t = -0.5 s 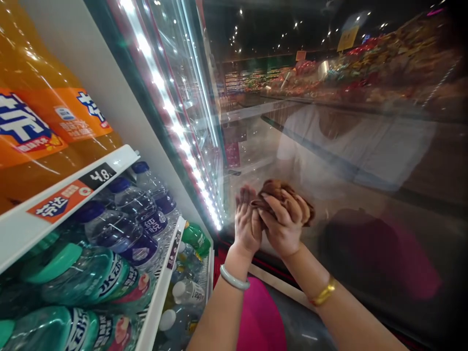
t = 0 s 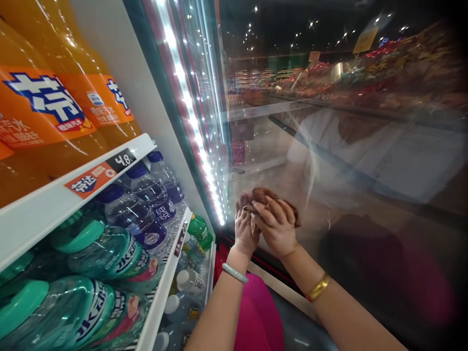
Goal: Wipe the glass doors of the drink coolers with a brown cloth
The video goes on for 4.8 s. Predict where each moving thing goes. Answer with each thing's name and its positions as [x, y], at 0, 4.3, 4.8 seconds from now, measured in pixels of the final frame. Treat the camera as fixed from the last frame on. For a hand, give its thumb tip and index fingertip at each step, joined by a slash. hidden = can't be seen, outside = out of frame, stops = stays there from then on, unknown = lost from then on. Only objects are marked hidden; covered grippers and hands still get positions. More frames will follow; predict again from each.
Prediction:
brown cloth: [273, 208] hidden outside
left hand: [258, 219]/[255, 200] outside outside

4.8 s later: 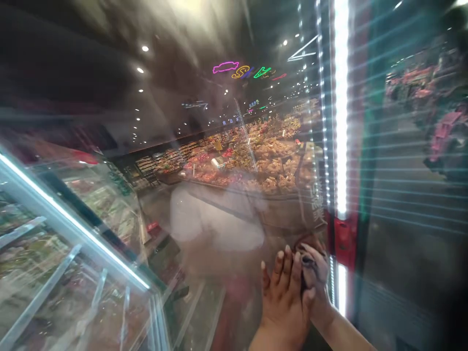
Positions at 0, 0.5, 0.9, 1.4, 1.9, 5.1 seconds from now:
brown cloth: [307, 261] [296, 227] [287, 241] [260, 242] [212, 266] hidden
left hand: [307, 286]/[298, 258] [298, 251]/[277, 222] [291, 268]/[268, 238] [264, 272]/[241, 237] [214, 303]/[182, 266] unknown
right hand: [303, 274]/[298, 257] [288, 239]/[278, 224] [281, 259]/[267, 245] [251, 252]/[236, 248] [209, 283]/[185, 277] [121, 312]/[83, 306]

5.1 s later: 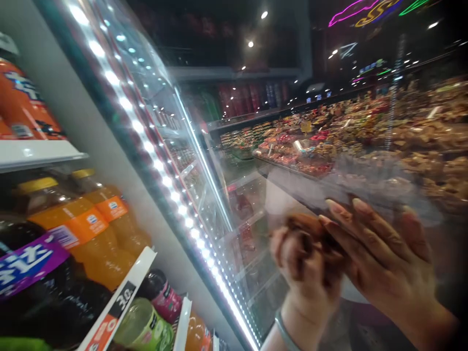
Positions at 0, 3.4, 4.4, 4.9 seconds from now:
brown cloth: hidden [360, 319] [386, 324] [366, 296]
right hand: [337, 242]/[325, 222] [379, 268]/[373, 254] [463, 291]/[453, 269] outside

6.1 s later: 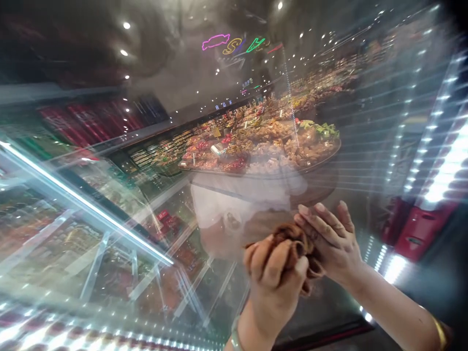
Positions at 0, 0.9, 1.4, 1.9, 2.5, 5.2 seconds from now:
brown cloth: [287, 255] [348, 207] [442, 140] outside hidden hidden
red-framed glass Coca-Cola cooler door: [227, 175] [227, 175] [215, 179] [225, 161] [205, 196] [325, 215]
left hand: [294, 256]/[302, 258] [367, 207]/[375, 201] [465, 147]/outside outside unknown
right hand: [303, 230]/[293, 217] [372, 202]/[374, 171] [453, 147]/outside outside unknown

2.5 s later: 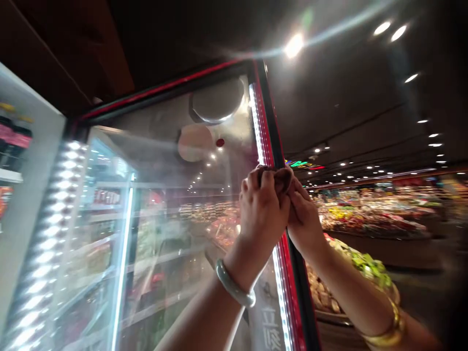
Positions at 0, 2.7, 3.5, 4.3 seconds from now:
brown cloth: [273, 182] [320, 192] hidden hidden
red-framed glass Coca-Cola cooler door: [172, 273] [203, 328] hidden hidden
left hand: [282, 201]/[280, 183] [326, 194]/[322, 182] unknown
right hand: [285, 205]/[281, 180] [305, 170]/[290, 151] unknown

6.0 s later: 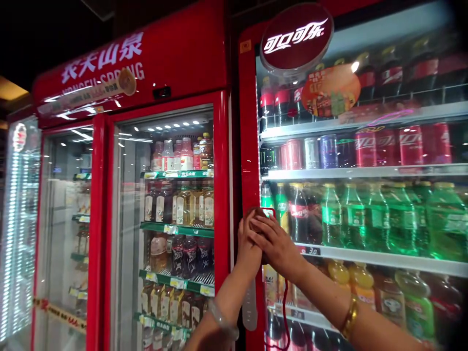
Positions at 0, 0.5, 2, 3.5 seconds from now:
brown cloth: [257, 222] [278, 192] [334, 143] [326, 148]
left hand: [254, 234]/[253, 215] [270, 198]/[264, 178] [301, 139]/[303, 118] [309, 144]/[307, 126]
right hand: [259, 243]/[247, 232] [271, 203]/[264, 187] [321, 147]/[317, 141] [319, 139]/[322, 137]

